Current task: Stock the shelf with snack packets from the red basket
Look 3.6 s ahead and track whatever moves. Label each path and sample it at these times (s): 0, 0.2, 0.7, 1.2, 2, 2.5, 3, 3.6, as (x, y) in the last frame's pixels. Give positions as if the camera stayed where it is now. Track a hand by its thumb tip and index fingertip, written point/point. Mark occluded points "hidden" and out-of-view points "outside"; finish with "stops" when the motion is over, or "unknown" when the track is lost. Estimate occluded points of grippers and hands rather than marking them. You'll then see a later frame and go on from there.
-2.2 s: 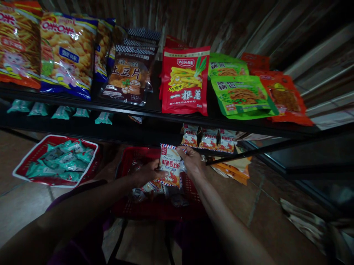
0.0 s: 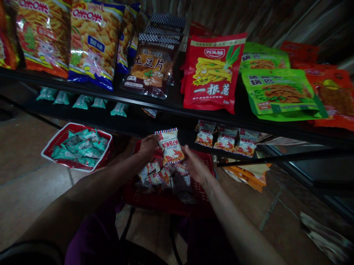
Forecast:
white and orange snack packet with striped edges: (170, 146) (169, 143) (171, 146) (170, 145) (167, 144) (169, 148) (173, 148) (166, 153)
right hand: (185, 146)/(181, 149) (178, 155)/(179, 156) (174, 158)/(178, 157) (175, 158)/(178, 157) (174, 157)/(175, 157) (176, 157)/(178, 157) (178, 159)/(180, 159) (182, 154)/(182, 156)

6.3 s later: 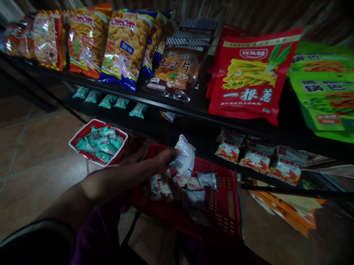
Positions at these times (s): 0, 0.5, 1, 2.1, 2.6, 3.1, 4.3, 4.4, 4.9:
white and orange snack packet with striped edges: (184, 155) (182, 154) (184, 153) (181, 152) (186, 148) (196, 165) (198, 161) stops

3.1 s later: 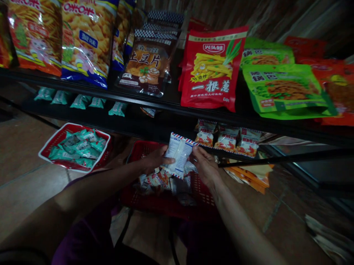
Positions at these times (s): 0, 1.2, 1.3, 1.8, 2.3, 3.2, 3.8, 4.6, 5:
white and orange snack packet with striped edges: (178, 155) (181, 152) (181, 152) (180, 151) (169, 150) (177, 151) (173, 155) (170, 151) (171, 152)
left hand: (178, 163)/(179, 150) (175, 165)/(172, 163) (174, 165)/(172, 163) (174, 166)/(173, 163) (167, 163)/(164, 163) (176, 171)/(177, 171) (162, 138)/(164, 141) (160, 140)/(156, 139) (161, 138)/(159, 139)
right hand: (193, 147)/(190, 147) (198, 144)/(199, 148) (198, 144)/(199, 147) (198, 144)/(199, 147) (189, 148)/(192, 145) (180, 158)/(180, 148) (180, 162)/(178, 149) (175, 160)/(175, 147) (176, 159)/(174, 149)

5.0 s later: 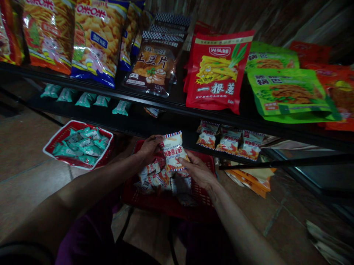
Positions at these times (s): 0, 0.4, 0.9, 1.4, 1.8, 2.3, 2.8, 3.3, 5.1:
white and orange snack packet with striped edges: (174, 152) (174, 152) (174, 151) (175, 154) (178, 157) (181, 155) (182, 156) (180, 155) (174, 148)
left hand: (165, 138)/(162, 138) (170, 139)/(169, 141) (174, 147)/(173, 146) (178, 151)/(176, 146) (182, 157)/(179, 149) (182, 157)/(180, 153) (183, 158)/(180, 154) (183, 157)/(181, 153) (172, 145)/(174, 149)
right hand: (179, 159)/(177, 149) (180, 158)/(177, 149) (179, 157)/(179, 146) (185, 151)/(181, 148) (185, 151)/(181, 150) (191, 148)/(187, 149) (192, 147)/(189, 150) (189, 148)/(187, 149) (176, 161)/(179, 150)

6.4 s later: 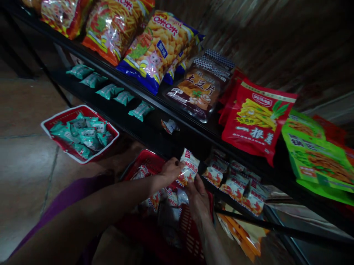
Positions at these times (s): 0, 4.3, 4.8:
left hand: (184, 162)/(181, 167) (184, 154)/(187, 152) (185, 155)/(187, 152)

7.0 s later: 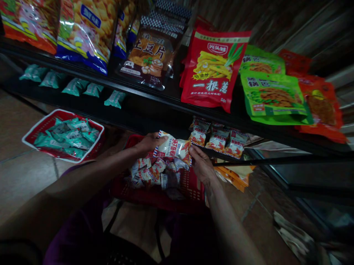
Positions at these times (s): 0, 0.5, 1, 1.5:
right hand: (189, 149)/(188, 146) (184, 150)/(188, 152) (180, 153)/(182, 153) (176, 155)/(179, 155)

